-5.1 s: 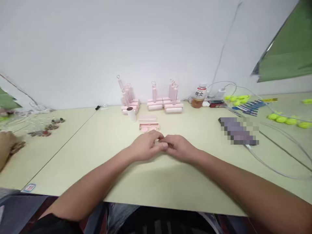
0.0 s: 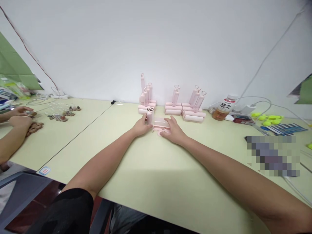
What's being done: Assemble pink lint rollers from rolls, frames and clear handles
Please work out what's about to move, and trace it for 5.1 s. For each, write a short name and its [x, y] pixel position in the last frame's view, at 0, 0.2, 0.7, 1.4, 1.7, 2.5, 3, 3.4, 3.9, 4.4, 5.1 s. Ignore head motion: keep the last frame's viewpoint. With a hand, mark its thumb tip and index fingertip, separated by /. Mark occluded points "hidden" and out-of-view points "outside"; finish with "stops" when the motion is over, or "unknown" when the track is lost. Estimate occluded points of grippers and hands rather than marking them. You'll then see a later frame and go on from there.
pink roller frame: [173, 112] [173, 112] [173, 112] [173, 112] [173, 112] [172, 111] [182, 116] [218, 126] [231, 129] [226, 130] [224, 131]
clear roller cover: hidden hidden hidden hidden hidden hidden [181, 117] [233, 125] [199, 123] [194, 124] [195, 125]
white lint roll: hidden hidden hidden hidden hidden hidden [176, 118] [210, 126] [222, 127] [216, 130] [215, 131]
clear handle tube: [175, 98] [175, 98] [175, 98] [175, 98] [175, 98] [176, 96] [204, 106] [245, 128] [259, 129] [251, 132] [247, 132]
pink handle insert: hidden hidden hidden hidden hidden hidden [214, 102] [262, 128] [273, 130] [264, 132] [260, 132]
left hand: [153, 125]/[152, 116] [152, 125]/[152, 116] [152, 125]/[149, 114] [152, 124]/[149, 114] [152, 124]/[148, 113] [148, 125]/[144, 112] [178, 131]/[169, 116] [210, 136]/[205, 121] [186, 128]/[187, 121] [178, 131]/[178, 120] [181, 129]/[180, 122]
right hand: [161, 133]/[164, 120] [160, 131]/[164, 119] [168, 139]/[166, 128] [150, 145]/[153, 132] [157, 134]/[155, 126] [171, 107]/[170, 102] [188, 114]/[187, 108] [226, 127]/[231, 124] [236, 128]/[239, 125] [232, 129]/[233, 127] [229, 130]/[230, 127]

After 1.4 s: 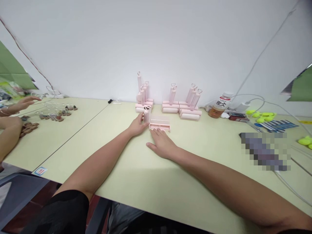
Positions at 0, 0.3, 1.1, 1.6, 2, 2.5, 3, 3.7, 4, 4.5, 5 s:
pink roller frame: [170, 110] [170, 110] [169, 110] [177, 114] [213, 123] [225, 126] [219, 127] [218, 128] [215, 130] [215, 130] [190, 133]
clear roller cover: hidden hidden hidden [173, 115] [218, 122] [192, 121] [188, 121] [188, 123] [185, 122] [184, 122] [191, 124]
white lint roll: hidden hidden hidden [172, 116] [205, 123] [216, 124] [211, 127] [210, 128] [207, 129] [207, 129] [184, 133]
clear handle tube: [173, 97] [173, 97] [173, 94] [199, 104] [238, 124] [252, 126] [245, 128] [241, 129] [239, 129] [238, 130] [213, 136]
pink handle insert: hidden hidden hidden [208, 99] [254, 125] [264, 126] [255, 128] [252, 128] [250, 128] [249, 128] [222, 137]
left hand: [149, 123]/[146, 113] [149, 123]/[145, 112] [146, 124]/[141, 110] [174, 129]/[166, 114] [205, 133]/[200, 119] [182, 126]/[184, 119] [175, 130]/[174, 119] [178, 127]/[177, 120] [174, 126]/[173, 120] [171, 126]/[173, 118] [192, 136]/[186, 129]
right hand: [147, 143]/[150, 130] [154, 132]/[151, 125] [168, 106]/[166, 100] [183, 111]/[183, 106] [220, 124]/[225, 121] [230, 125]/[233, 122] [226, 126]/[227, 124] [223, 127]/[224, 124] [220, 128]/[221, 126] [220, 128]/[221, 126] [200, 141]/[198, 129]

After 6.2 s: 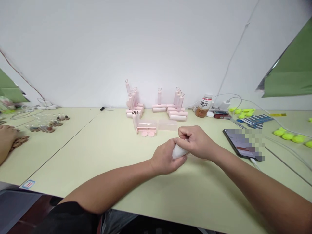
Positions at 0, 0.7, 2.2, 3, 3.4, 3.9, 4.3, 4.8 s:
pink roller frame: [184, 145] [186, 143] [181, 138] [185, 154] [188, 156] stops
white lint roll: [179, 151] [180, 151] [172, 138] [168, 134] [169, 137] [167, 135] [168, 136] [166, 133]
pink round end cap: hidden hidden [175, 130] [173, 127] [180, 135] [179, 137] [180, 138] [180, 135]
left hand: [185, 157]/[180, 144] [186, 160]/[185, 145] [183, 144]/[173, 134] [171, 140]/[169, 130] [168, 142]/[163, 130] [166, 134]/[155, 129] [167, 134]/[155, 129] [166, 132]/[154, 129]
right hand: [177, 139]/[189, 140] [182, 140]/[192, 146] [184, 134]/[177, 131] [180, 137]/[179, 142] [181, 141]/[175, 132] [179, 140]/[176, 139] [180, 140]/[176, 139] [180, 139]/[176, 133]

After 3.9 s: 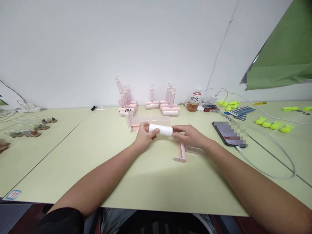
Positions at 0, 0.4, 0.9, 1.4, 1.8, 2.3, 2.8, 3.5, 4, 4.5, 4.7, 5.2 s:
pink roller frame: [182, 150] [182, 150] [182, 150] [182, 150] [182, 150] [182, 150] [182, 150] [180, 147] [176, 135] stops
white lint roll: [161, 130] [162, 131] [160, 129] [163, 128] [172, 122] [179, 121] [177, 117] stops
pink round end cap: [173, 131] [174, 133] [173, 130] [164, 137] [164, 137] [164, 137] [165, 138] hidden hidden hidden hidden hidden
clear handle tube: [194, 150] [194, 150] [194, 150] [194, 150] [194, 150] [194, 150] [194, 150] [190, 149] [187, 136] stops
left hand: [160, 129]/[149, 126] [161, 130]/[149, 126] [160, 127]/[148, 126] [161, 128]/[151, 128] [162, 133]/[153, 132] [156, 137]/[157, 140] [163, 142]/[164, 141] [173, 140]/[169, 136] [180, 134]/[177, 137] stops
right hand: [173, 135]/[169, 134] [174, 135]/[170, 134] [173, 134]/[169, 129] [171, 131]/[170, 130] [181, 118]/[181, 121] [182, 119]/[180, 120] [178, 116]/[176, 111] [191, 154]/[195, 151] [179, 140]/[177, 137] [178, 143]/[174, 139] [178, 144]/[174, 140] [179, 144]/[176, 142]

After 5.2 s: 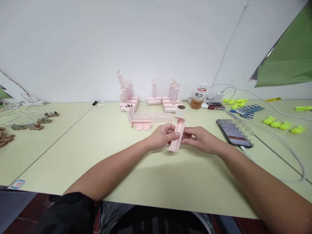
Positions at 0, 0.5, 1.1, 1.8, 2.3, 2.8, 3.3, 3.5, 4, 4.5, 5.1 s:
pink roller frame: [176, 135] [170, 122] [168, 123] [171, 124] [171, 124] [172, 124] [165, 123] stops
clear handle tube: [189, 136] [184, 136] [178, 142] [178, 142] [178, 141] [178, 141] [178, 143] [190, 152] [172, 140] [161, 126] [179, 131]
pink handle insert: hidden hidden hidden hidden hidden hidden hidden [199, 156] [178, 140] [187, 129] [184, 136]
left hand: [183, 134]/[177, 134] [173, 122]/[168, 123] [161, 124]/[163, 121] [173, 128]/[168, 119] [173, 128]/[170, 114] [175, 125]/[171, 120] [173, 144]/[172, 141] [176, 148]/[177, 144] [173, 143]/[168, 140] [165, 129]/[166, 129] [170, 150]/[184, 146]
right hand: [180, 142]/[178, 140] [181, 141]/[180, 139] [178, 147]/[180, 147] [177, 146]/[176, 145] [177, 147]/[177, 145] [177, 146]/[179, 145] [176, 150]/[172, 143] [177, 148]/[170, 138] [174, 134]/[178, 143] [188, 121]/[187, 136] [185, 130]/[186, 141]

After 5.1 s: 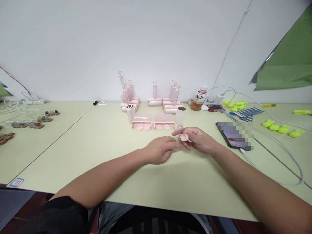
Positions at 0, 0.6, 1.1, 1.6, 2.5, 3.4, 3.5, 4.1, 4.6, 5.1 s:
clear handle tube: [180, 132] [186, 119] [182, 118] [184, 119] [180, 117] stops
pink handle insert: [184, 137] [188, 118] [185, 117] [187, 118] [183, 117] [194, 108] [191, 105] [182, 111] stops
left hand: [170, 151]/[184, 147] [172, 154]/[179, 148] [173, 154]/[178, 150] [171, 108]/[168, 107] [175, 108]/[175, 110] [172, 110]/[176, 110] [167, 120]/[171, 121] [151, 85]/[153, 82] [156, 88]/[156, 85] [156, 89]/[158, 88]
right hand: [186, 132]/[186, 142] [182, 118]/[187, 123] [178, 118]/[182, 123] [181, 118]/[183, 124] [177, 119]/[180, 123] [188, 108]/[190, 111] [186, 106]/[187, 110] [183, 109]/[187, 105] [190, 123]/[192, 118] [189, 122]/[189, 120]

